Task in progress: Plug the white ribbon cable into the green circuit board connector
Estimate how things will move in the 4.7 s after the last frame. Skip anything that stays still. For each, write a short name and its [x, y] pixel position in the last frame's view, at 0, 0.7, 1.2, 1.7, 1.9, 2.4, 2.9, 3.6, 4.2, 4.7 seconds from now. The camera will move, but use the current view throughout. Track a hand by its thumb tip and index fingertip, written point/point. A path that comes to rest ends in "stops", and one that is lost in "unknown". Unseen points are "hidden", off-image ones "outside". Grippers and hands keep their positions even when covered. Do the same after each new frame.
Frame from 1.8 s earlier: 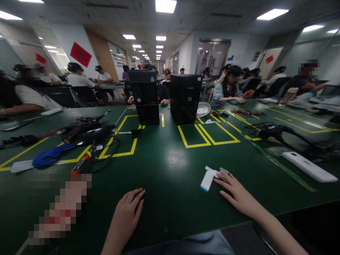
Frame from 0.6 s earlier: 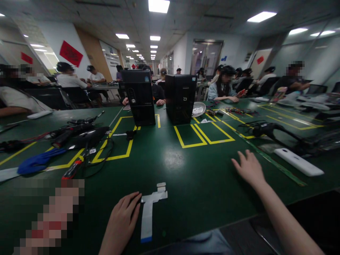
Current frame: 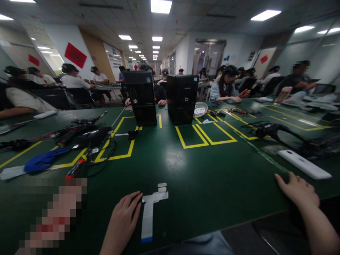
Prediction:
white ribbon cable: [149, 205] [149, 205] [149, 205] [149, 205] [149, 205] [149, 205] [150, 199] [153, 199] [158, 198] [157, 198]
long green circuit board: [270, 160] [246, 167] [213, 163] [158, 179] [152, 181] [154, 180] [155, 181] [152, 180] stops
left hand: [139, 204]/[142, 194] [140, 204]/[143, 194] [140, 204]/[144, 194] [141, 206]/[146, 197] [141, 207]/[147, 199] [142, 208]/[149, 200] [167, 205]/[170, 193] [169, 206]/[172, 193] [178, 207]/[176, 191] [178, 206]/[176, 191]
right hand: [278, 172]/[290, 173] [284, 184]/[278, 177] [242, 167]/[238, 162] [188, 176]/[186, 166] [181, 183]/[181, 170] [183, 186]/[184, 172] [185, 194]/[178, 180] [179, 194]/[174, 179] [180, 193]/[174, 180] unknown

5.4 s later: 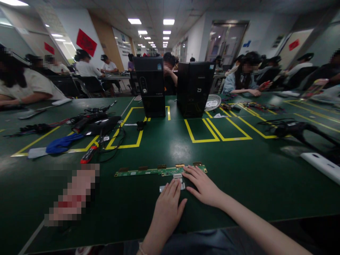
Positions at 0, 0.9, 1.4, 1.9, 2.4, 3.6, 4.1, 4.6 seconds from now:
white ribbon cable: [164, 188] [181, 185] [182, 185] [167, 196] [166, 194] hidden [266, 154] [268, 158]
long green circuit board: [160, 171] [161, 171] [161, 172] [161, 172] [159, 171] hidden [280, 153] [284, 156]
left hand: [184, 198]/[182, 182] [180, 197]/[183, 183] [181, 196]/[182, 182] [163, 189]/[167, 177] [144, 196]/[148, 187] stops
right hand: [187, 188]/[181, 174] [187, 189]/[181, 174] [188, 189]/[181, 175] [188, 188]/[180, 175] [184, 196]/[176, 182] unknown

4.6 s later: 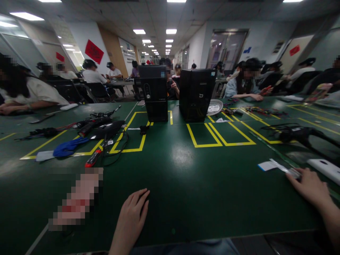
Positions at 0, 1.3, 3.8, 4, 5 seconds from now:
white ribbon cable: [273, 164] [161, 202] stops
long green circuit board: [287, 160] [287, 160] [247, 163] [224, 160] [162, 173]
right hand: [287, 170]/[294, 170] [169, 223]/[162, 204] [277, 175]/[278, 170] [253, 171]/[254, 163] [192, 182]/[194, 168]

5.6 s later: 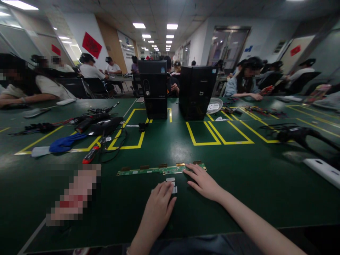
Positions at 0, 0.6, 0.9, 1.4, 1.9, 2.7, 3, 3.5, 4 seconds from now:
white ribbon cable: [173, 188] [165, 187] stops
left hand: [173, 197]/[175, 185] [187, 197]/[184, 183] [188, 196]/[184, 181] [187, 195]/[184, 181] [188, 195]/[186, 182] [188, 194]/[185, 181] [187, 193]/[184, 180] [187, 193]/[183, 179] [184, 191]/[185, 180]

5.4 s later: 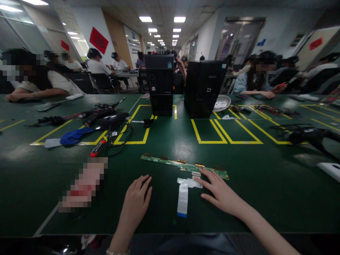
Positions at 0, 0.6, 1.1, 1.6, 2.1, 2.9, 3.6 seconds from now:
white ribbon cable: [184, 189] [257, 172] [269, 167] [280, 162] [284, 172] [194, 185] [165, 196]
long green circuit board: [183, 166] [274, 170] [286, 165] [297, 161] [301, 164] stops
right hand: [202, 195]/[195, 178] [272, 189]/[275, 181] unknown

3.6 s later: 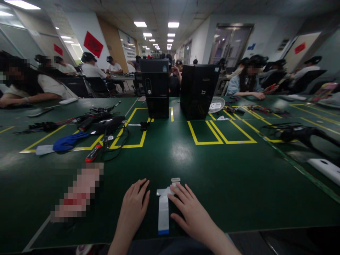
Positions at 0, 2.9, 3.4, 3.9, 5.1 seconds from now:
white ribbon cable: [164, 199] [164, 198] [164, 198] [164, 198] [177, 188]
long green circuit board: [293, 164] [250, 167] [178, 167] [165, 173] [165, 173]
left hand: [148, 191]/[150, 181] [148, 192]/[149, 181] [148, 191]/[149, 181] [148, 191]/[149, 181] [175, 197]/[177, 185]
right hand: [173, 215]/[166, 196] [284, 183]/[279, 179] [204, 177]/[208, 166] [193, 186]/[197, 172] [194, 187]/[187, 175]

